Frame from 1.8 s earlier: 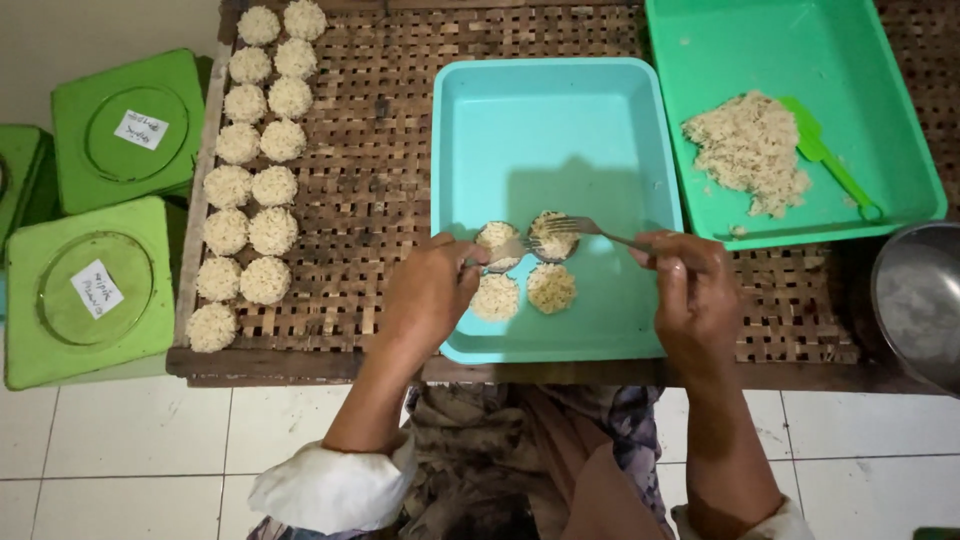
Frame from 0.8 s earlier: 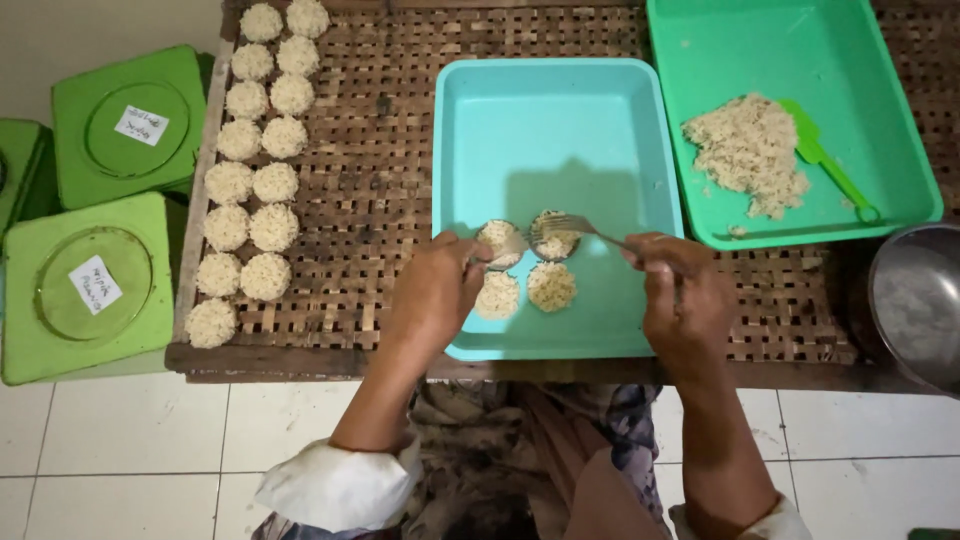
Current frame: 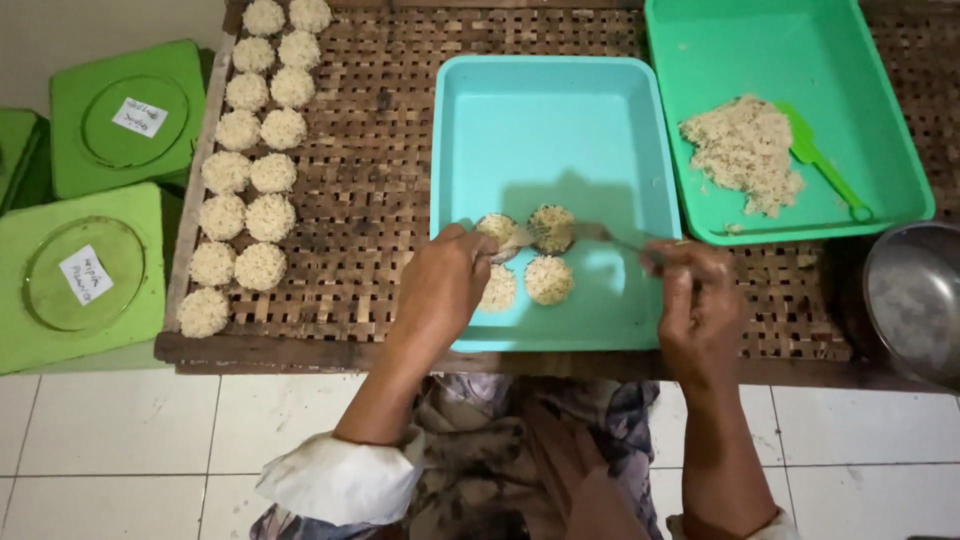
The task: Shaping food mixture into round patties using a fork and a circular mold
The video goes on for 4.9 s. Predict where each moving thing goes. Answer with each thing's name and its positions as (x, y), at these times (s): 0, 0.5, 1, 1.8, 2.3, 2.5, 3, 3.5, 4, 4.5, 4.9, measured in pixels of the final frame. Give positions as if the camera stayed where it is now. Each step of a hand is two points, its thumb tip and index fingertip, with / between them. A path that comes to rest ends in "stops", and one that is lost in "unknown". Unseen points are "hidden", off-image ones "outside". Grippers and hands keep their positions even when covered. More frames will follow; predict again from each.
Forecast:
metal fork: (490, 251) (494, 249) (488, 243) (478, 271) (516, 256) (524, 256) (498, 250) (483, 239) (488, 235) (475, 244) (478, 252)
metal fork: (626, 245) (635, 242) (649, 243) (649, 316) (648, 261) (640, 262) (643, 235) (633, 191) (619, 200) (613, 217) (609, 222)
left hand: (483, 263)/(492, 255) (482, 263)/(493, 257) (472, 262)/(485, 249) (462, 286)/(469, 271) (505, 264)/(514, 253) (515, 259)/(524, 252) (488, 258)/(498, 255) (474, 248)/(487, 242) (485, 246)/(493, 240) (459, 255)/(471, 246) (471, 260)/(483, 252)
right hand: (688, 258)/(664, 249) (683, 259)/(667, 249) (709, 268)/(696, 258) (712, 354)/(718, 342) (712, 280)/(705, 264) (702, 277)/(691, 261) (703, 235)/(687, 228) (682, 169)/(672, 167) (669, 180)/(656, 181) (647, 200)/(629, 206) (648, 212)/(631, 211)

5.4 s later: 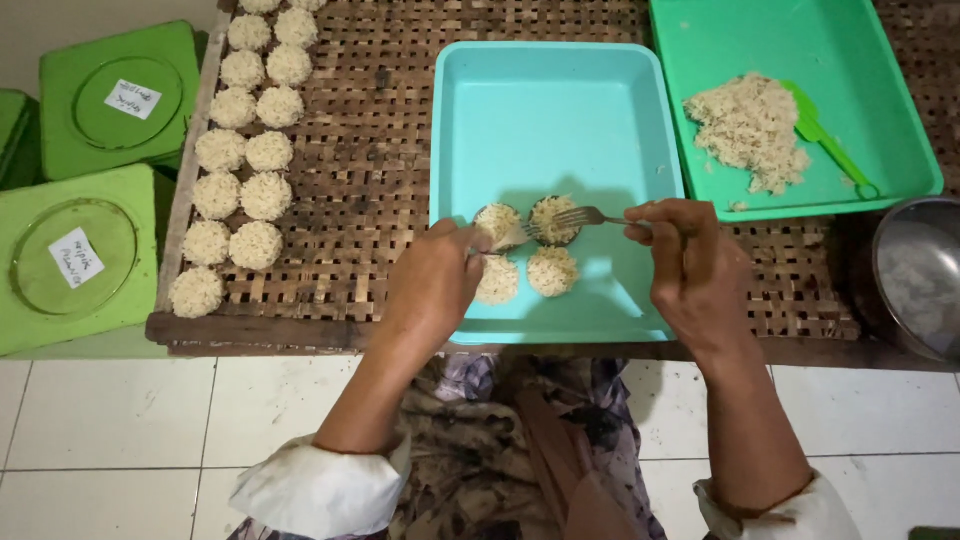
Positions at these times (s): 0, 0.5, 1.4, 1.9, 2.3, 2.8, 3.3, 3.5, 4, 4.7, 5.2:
metal fork: (483, 252) (478, 252) (490, 252) (523, 240) (499, 222) (496, 210) (529, 188) (525, 197) (520, 192) (475, 188) (438, 187)
metal fork: (622, 222) (609, 216) (625, 229) (638, 230) (643, 199) (632, 191) (516, 192) (502, 209) (498, 209) (454, 203) (421, 210)
left hand: (474, 260)/(484, 251) (472, 262)/(480, 252) (482, 260)/(491, 252) (515, 249)/(526, 239) (485, 243)/(495, 232) (484, 228)/(494, 219) (517, 198)/(526, 204) (514, 212)/(519, 221) (512, 202)/(505, 231) (464, 197)/(467, 223) (431, 202)/(430, 228)
right hand: (670, 213)/(651, 212) (639, 212)/(628, 208) (676, 226)/(656, 220) (682, 226)/(660, 222) (692, 192)/(667, 191) (678, 193)/(654, 191) (510, 250)/(514, 270) (506, 279)/(502, 255) (587, 178)/(594, 142) (588, 155)/(589, 152) (524, 206)/(514, 209)

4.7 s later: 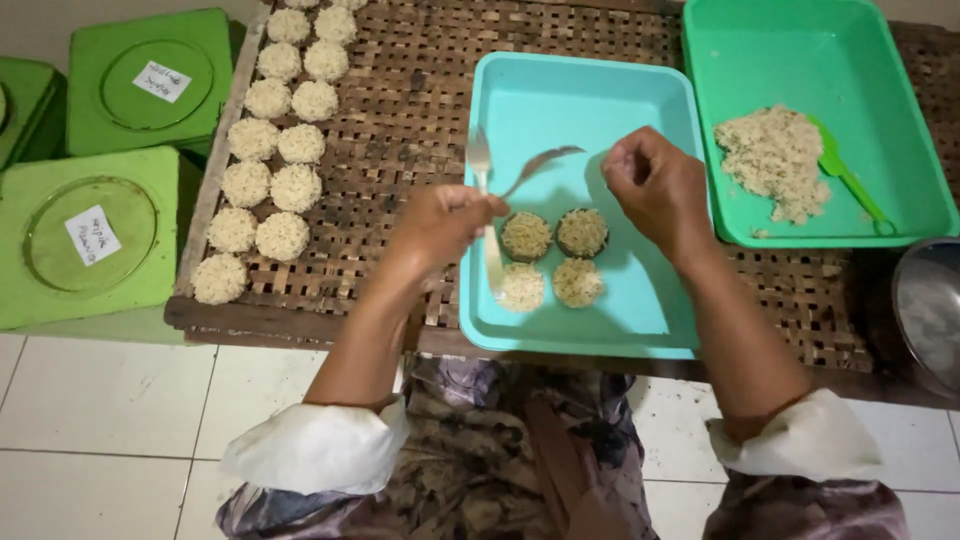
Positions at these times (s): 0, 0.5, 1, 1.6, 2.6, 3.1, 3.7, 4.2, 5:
metal fork: (507, 192) (472, 189) (477, 189) (498, 199) (485, 194) stops
metal fork: (486, 206) (453, 210) (458, 216) (477, 217) stops
left hand: (496, 200)/(496, 225) (464, 203)/(460, 228) (465, 202)/(469, 226) (494, 204)/(492, 232) (475, 205)/(471, 231) (474, 209)/(469, 236) stops
right hand: (615, 170)/(617, 167) (550, 215)/(540, 217) (555, 170)/(553, 149) (590, 166)/(595, 154) (581, 195)/(560, 189) (552, 215)/(535, 214) (546, 223)/(529, 218) (541, 216)/(525, 212) (543, 202)/(534, 199)

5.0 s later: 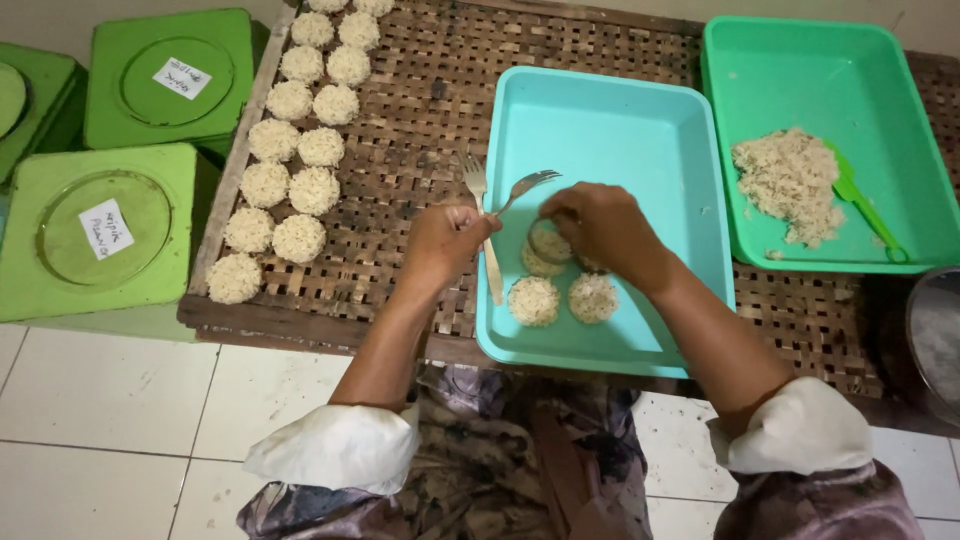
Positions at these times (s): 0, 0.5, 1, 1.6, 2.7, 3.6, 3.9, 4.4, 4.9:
dark ring mold: (552, 239) (540, 207) stops
dark ring mold: (595, 249) (595, 249) (595, 249) (596, 249) (594, 248) (596, 196) (588, 202) (597, 202) (597, 202)
right hand: (556, 213)/(548, 210) (556, 190)/(553, 184) (626, 218)/(600, 212) (625, 219)/(603, 224) (570, 262)/(582, 216) (578, 198)/(599, 170) (612, 183)/(596, 180) (711, 213)/(715, 183) (665, 215)/(681, 210)

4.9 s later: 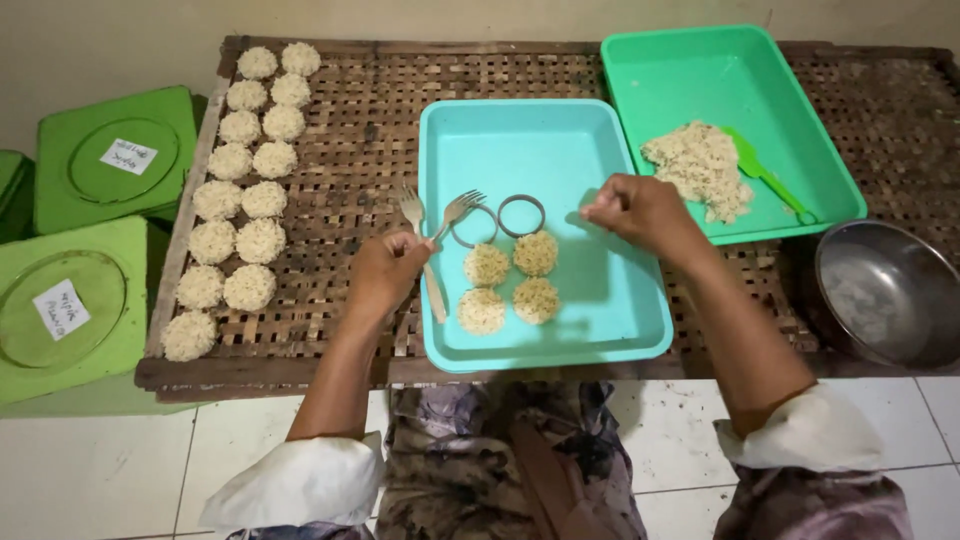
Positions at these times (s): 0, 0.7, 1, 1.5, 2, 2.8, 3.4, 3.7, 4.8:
left hand: (425, 248)/(421, 269) (433, 248)/(423, 275) (434, 251)/(423, 276) (433, 251)/(424, 273) (433, 252)/(426, 273) (432, 248)/(423, 273) (436, 247)/(432, 271) (438, 251)/(440, 262) (444, 248)/(443, 265)
right hand: (587, 220)/(600, 214) (548, 244)/(546, 239) (555, 250)/(550, 243) (556, 249)/(550, 249) (551, 233)/(550, 236) (566, 241)/(573, 242) (656, 209)/(667, 206) (894, 279)/(904, 290) outside/(954, 301)

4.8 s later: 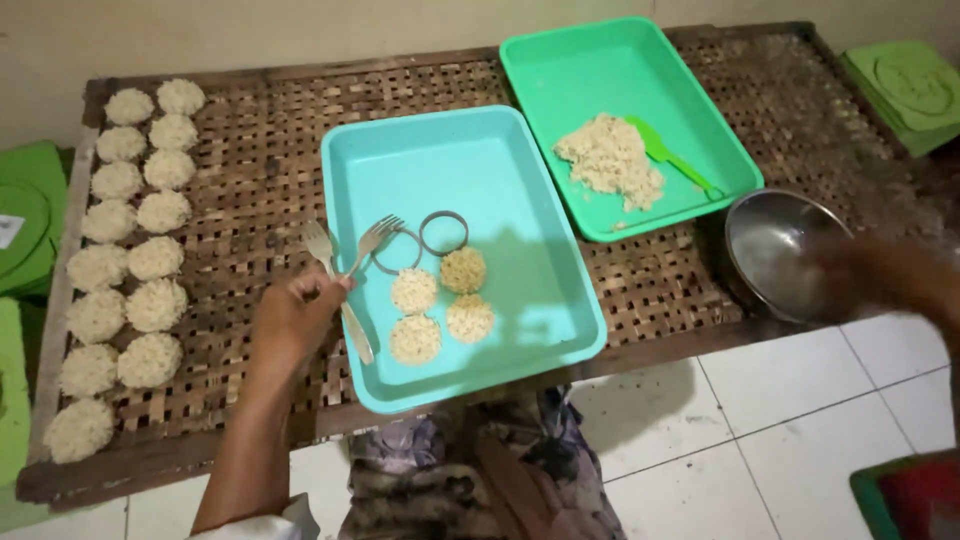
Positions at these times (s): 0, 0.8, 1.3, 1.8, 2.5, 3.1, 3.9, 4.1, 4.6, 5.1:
metal fork: (355, 266) (358, 266) (365, 267) (359, 266) (355, 262) (303, 261) (312, 267) (313, 268) (326, 268) (329, 270)
metal fork: (339, 291) (337, 294) (344, 286) (340, 284) (336, 283) (291, 291) (297, 293) (298, 297) (309, 294) (311, 295)
dark ring mold: (442, 233) (442, 233) (442, 233) (442, 233) (442, 233) (432, 236) (415, 242) (427, 239) stops
small clump of rice mixture: hidden hidden hidden hidden (600, 153) (375, 259) (387, 254) stops
left hand: (347, 286)/(349, 304) (345, 286)/(353, 300) (353, 278)/(354, 301) (351, 282)/(348, 301) (345, 282)/(346, 299) (293, 279)/(300, 298) (301, 284)/(309, 302) (303, 285)/(310, 302) (313, 284)/(321, 294) (319, 281)/(322, 299)
right hand: (824, 251)/(822, 259) (643, 173)/(646, 127) (606, 168)/(635, 155) (639, 179)/(646, 150) (597, 178)/(584, 149) (395, 257)/(354, 253) (398, 221)/(380, 212) (442, 209)/(432, 212) (558, 158)/(549, 129) (565, 161)/(561, 150)

